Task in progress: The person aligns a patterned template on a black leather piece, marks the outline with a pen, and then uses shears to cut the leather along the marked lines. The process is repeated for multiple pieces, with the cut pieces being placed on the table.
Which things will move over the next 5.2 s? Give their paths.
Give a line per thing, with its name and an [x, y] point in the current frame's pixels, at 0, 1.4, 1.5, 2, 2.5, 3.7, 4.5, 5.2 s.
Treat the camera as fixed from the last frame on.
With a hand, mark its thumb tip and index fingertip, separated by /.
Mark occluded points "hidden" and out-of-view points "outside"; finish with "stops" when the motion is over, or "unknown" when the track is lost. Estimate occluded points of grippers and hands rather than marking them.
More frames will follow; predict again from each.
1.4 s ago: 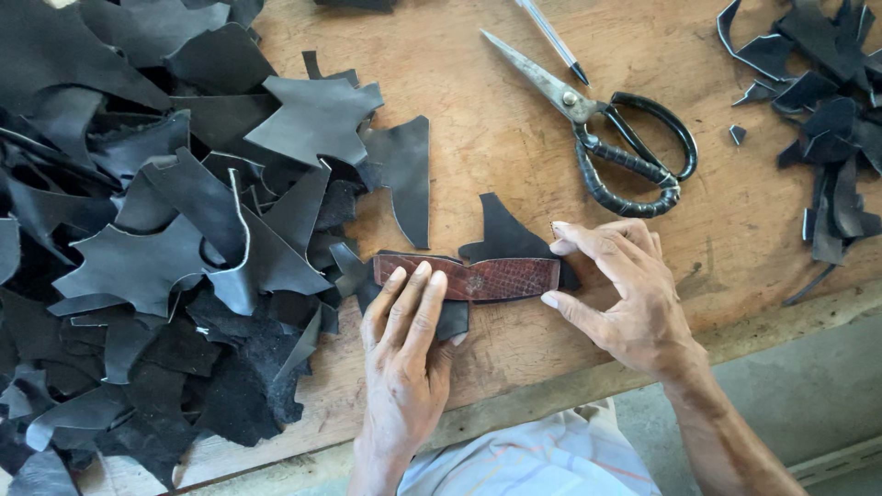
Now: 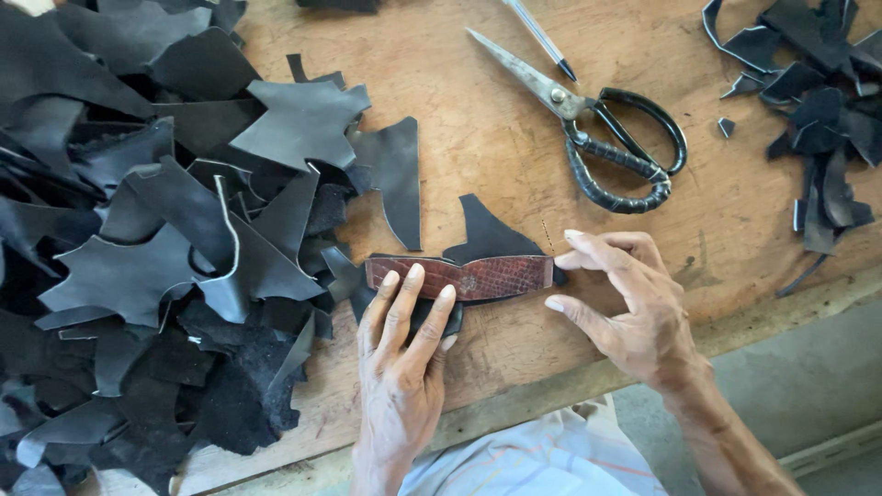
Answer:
right hand: [553, 303]/[574, 228] [510, 318]/[536, 210] [513, 318]/[538, 212] [513, 314]/[532, 207] [562, 294]/[586, 226] [562, 297]/[586, 230] [560, 286]/[588, 219] [552, 307]/[581, 240]

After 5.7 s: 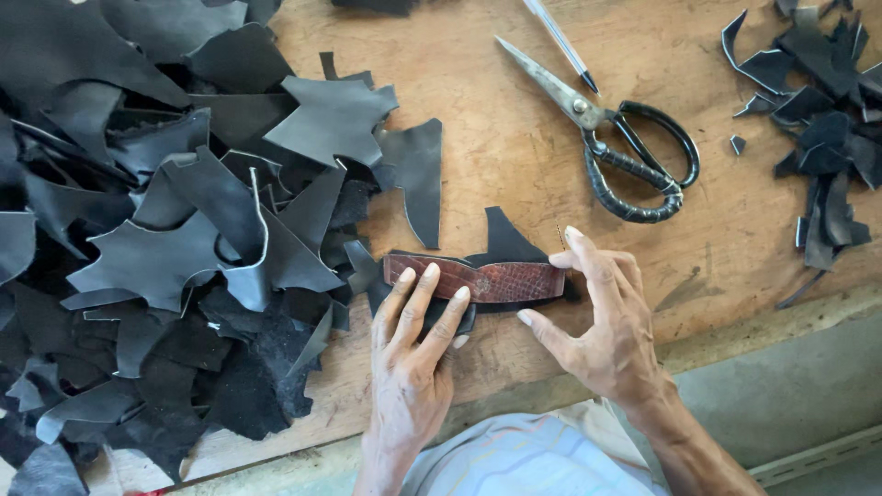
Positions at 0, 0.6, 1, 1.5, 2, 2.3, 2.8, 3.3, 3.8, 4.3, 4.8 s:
brown patterned template: [474, 281] [472, 283] [473, 285] [470, 285] [473, 283] [474, 284] [476, 284] [472, 288] [466, 287] [464, 297] [436, 309]
black leather piece with pointed tab: [509, 249] [511, 251] [508, 252] [508, 252] [509, 250] [511, 250] [512, 253] [510, 255] [502, 256] [499, 260] [482, 228]
left hand: [443, 342]/[464, 293] [443, 344]/[462, 295] [447, 344]/[463, 296] [447, 345]/[462, 295] [451, 343]/[464, 295] [455, 343]/[466, 296] [455, 345]/[466, 298] [457, 344]/[461, 299] [454, 342]/[455, 298] [454, 342]/[450, 299] [446, 347]/[444, 315]
right hand: [527, 319]/[575, 226] [524, 322]/[569, 218] [523, 323]/[568, 218] [565, 324]/[613, 224] [572, 303]/[614, 224] [575, 306]/[616, 225] [575, 315]/[616, 227] [568, 315]/[606, 231] [528, 327]/[538, 248] [526, 325]/[524, 244] [421, 329]/[379, 282]

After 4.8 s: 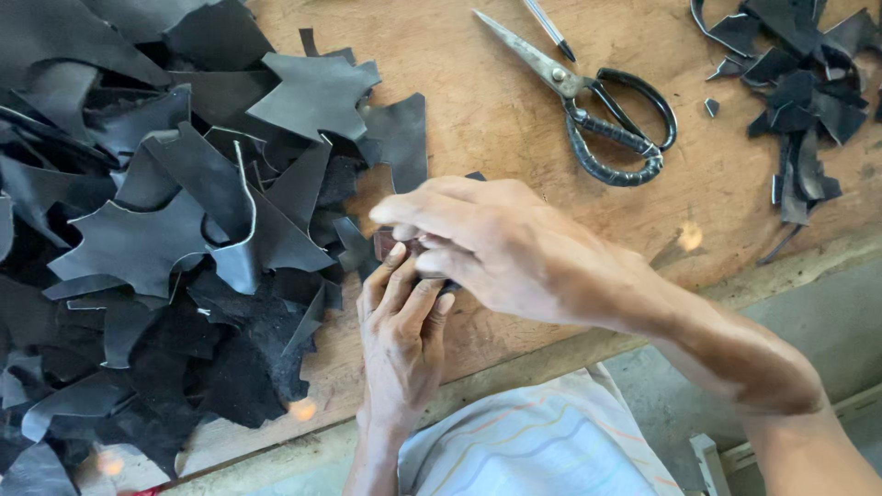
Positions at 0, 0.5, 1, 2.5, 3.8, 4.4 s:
brown patterned template: [436, 252] [465, 241] [465, 233] [467, 238] stops
black leather piece with pointed tab: [475, 178] [499, 204] stops
left hand: [447, 299]/[442, 267] [451, 289]/[447, 245] [450, 288]/[449, 242] [435, 309]/[468, 239] stops
right hand: [423, 261]/[380, 212] [537, 280]/[554, 162] [527, 260]/[551, 167] [567, 270]/[602, 160] [568, 258]/[593, 173] [566, 261]/[593, 176]

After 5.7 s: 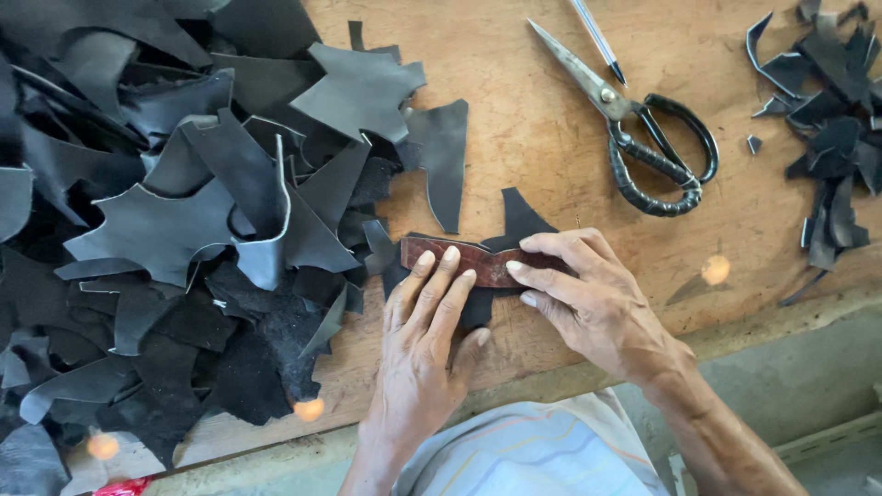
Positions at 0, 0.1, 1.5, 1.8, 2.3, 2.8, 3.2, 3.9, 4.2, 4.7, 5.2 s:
brown patterned template: [491, 267] [490, 267] [477, 252] [476, 250] [475, 253] [474, 258] [472, 258] [496, 266] stops
black leather piece with pointed tab: [525, 229] [524, 227] [517, 210] [517, 207] [515, 209] [515, 214] [516, 216] [535, 232] [536, 234] [535, 234] [531, 230]
small black leather strip: [379, 248] [379, 248] [381, 229] [381, 227] [382, 229] [384, 240] [385, 255] stops
left hand: [483, 336]/[463, 271] [478, 330]/[464, 270] [413, 280]/[393, 239] [412, 279]/[390, 243] [413, 282]/[389, 247] [401, 316]/[395, 280] [471, 331]/[470, 269] [465, 318]/[476, 264] [464, 323]/[480, 266] [460, 326]/[478, 268] [466, 318]/[478, 266]
right hand: [527, 298]/[513, 267] [524, 296]/[510, 265] [517, 282]/[467, 250] [518, 280]/[467, 250] [518, 283]/[465, 251] [520, 291]/[465, 255] [522, 297]/[473, 258] [616, 273]/[623, 228] [605, 282]/[617, 240] [585, 294]/[601, 243] [595, 298]/[612, 229]

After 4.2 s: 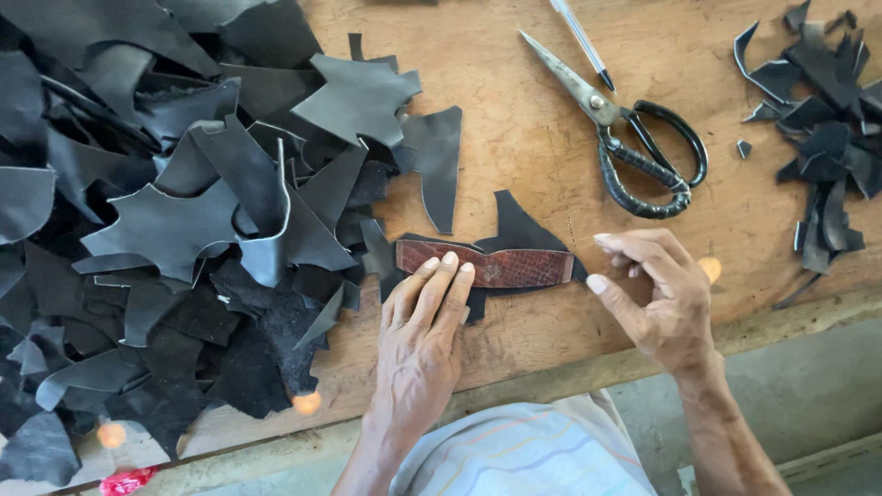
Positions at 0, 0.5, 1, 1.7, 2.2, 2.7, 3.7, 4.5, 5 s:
brown patterned template: [484, 267] [484, 267] [481, 265] [483, 267] [478, 264] [479, 266] [435, 265] [434, 267] [441, 262]
ballpoint pen: [582, 37] [582, 37] [582, 37] [582, 37] [582, 37] [597, 17] [417, 211] [430, 215] [442, 192]
left hand: [451, 322]/[466, 266] [448, 324]/[464, 268] [454, 317]/[464, 266] [441, 333]/[477, 272] [509, 321]/[484, 263] [520, 321]/[481, 268] [483, 337]/[471, 269] [484, 335]/[474, 269] [475, 333]/[467, 274]
right hand: [590, 283]/[600, 242] [569, 294]/[584, 244] [579, 298]/[595, 231] [576, 289]/[589, 236] [599, 99]/[604, 99] [530, 104]/[541, 85] [366, 264]/[364, 252] [381, 263]/[379, 259] [387, 237]/[387, 229]

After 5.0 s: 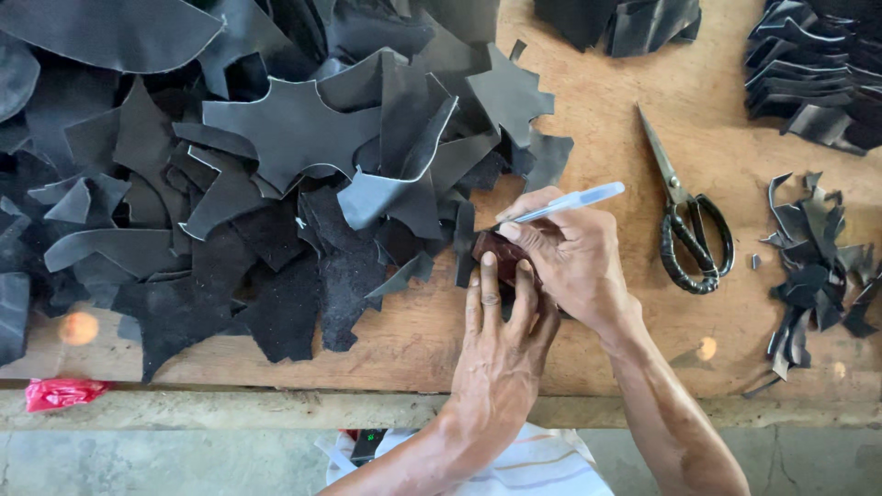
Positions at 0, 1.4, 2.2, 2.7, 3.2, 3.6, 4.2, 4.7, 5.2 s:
brown patterned template: [521, 269] [541, 283] [527, 275] [539, 280] stops
ballpoint pen: [555, 207] [616, 261] [534, 210] [615, 270] stops
right hand: [507, 226]/[510, 219] [568, 277]/[572, 263] [500, 235]/[501, 222] [570, 276]/[574, 262] [576, 283]/[580, 272] [577, 283]/[582, 271] [574, 281]/[575, 266] stops

